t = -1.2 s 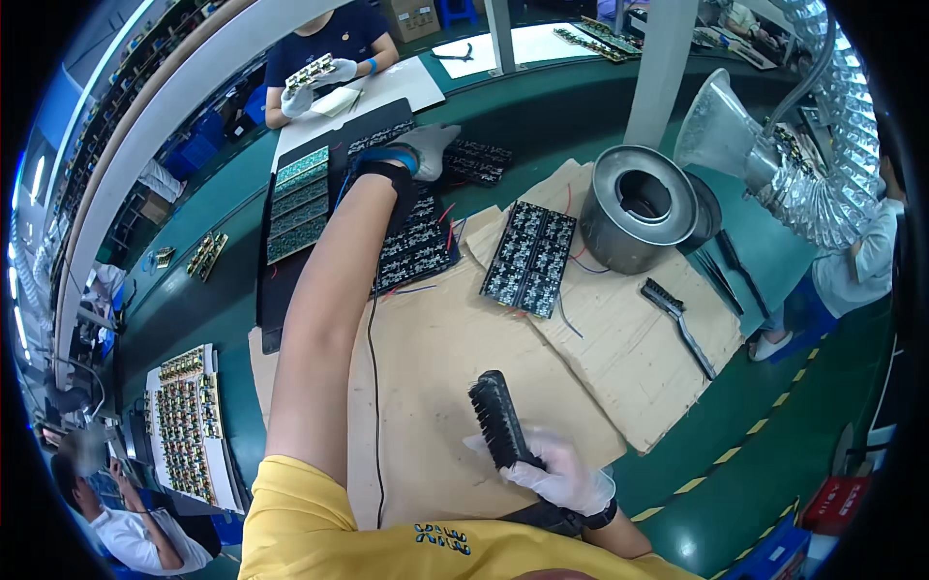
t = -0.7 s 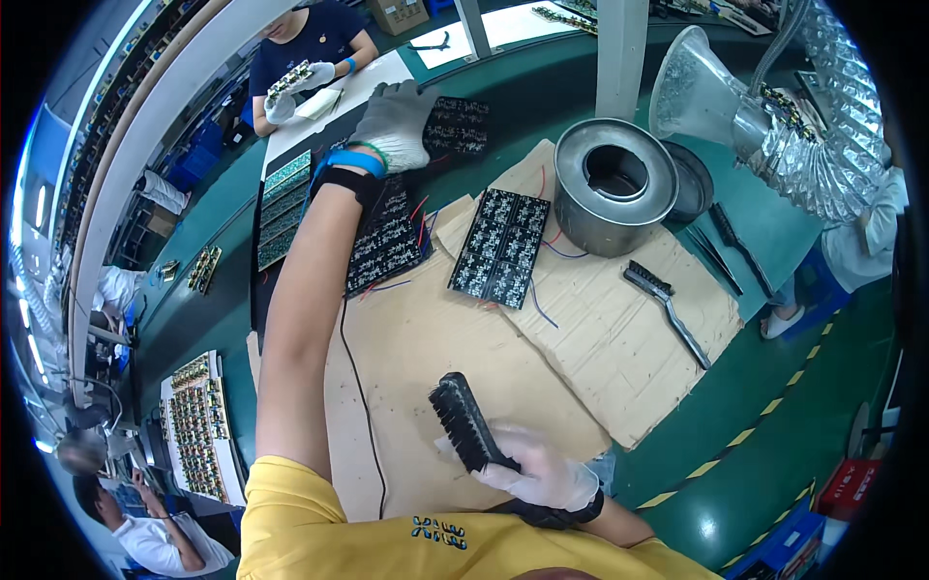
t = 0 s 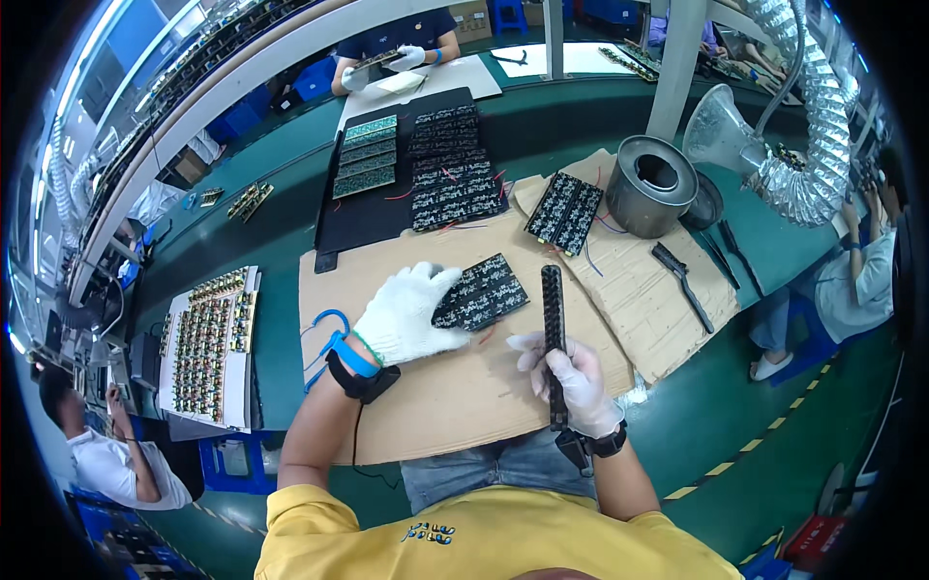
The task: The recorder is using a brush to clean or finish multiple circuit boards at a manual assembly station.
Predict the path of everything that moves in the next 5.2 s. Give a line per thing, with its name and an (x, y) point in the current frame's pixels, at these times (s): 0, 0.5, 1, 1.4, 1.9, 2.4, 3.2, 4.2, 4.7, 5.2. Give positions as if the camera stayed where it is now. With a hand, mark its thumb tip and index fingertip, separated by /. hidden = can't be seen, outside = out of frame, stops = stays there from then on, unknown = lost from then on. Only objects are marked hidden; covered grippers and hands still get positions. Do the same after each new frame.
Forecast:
large black brush: (555, 342) (554, 346) (550, 347) (570, 341) (637, 291) stops
small black brush: (684, 283) (684, 283) (684, 283) (684, 283) (678, 272) (709, 252) (665, 166) (689, 170) (688, 179) (690, 182)
black circuit board panel with red wires: (479, 294) (467, 301) stops
black circuit board panel with red and blue wires: (457, 200) (464, 190) (463, 164) stops
left hand: (460, 329)/(456, 266) (460, 218)/(463, 182) (465, 184)/(465, 156) (450, 201)/(449, 169) (450, 344)/(435, 271) stops
right hand: (552, 350)/(521, 342) (546, 358)/(521, 351) (543, 363)/(520, 361) (560, 356)/(556, 357) (670, 280)/(676, 271) (713, 277)/(717, 267) (661, 165)/(664, 163) (706, 165)/(706, 157) (705, 171)/(706, 163) (707, 179)/(709, 172)

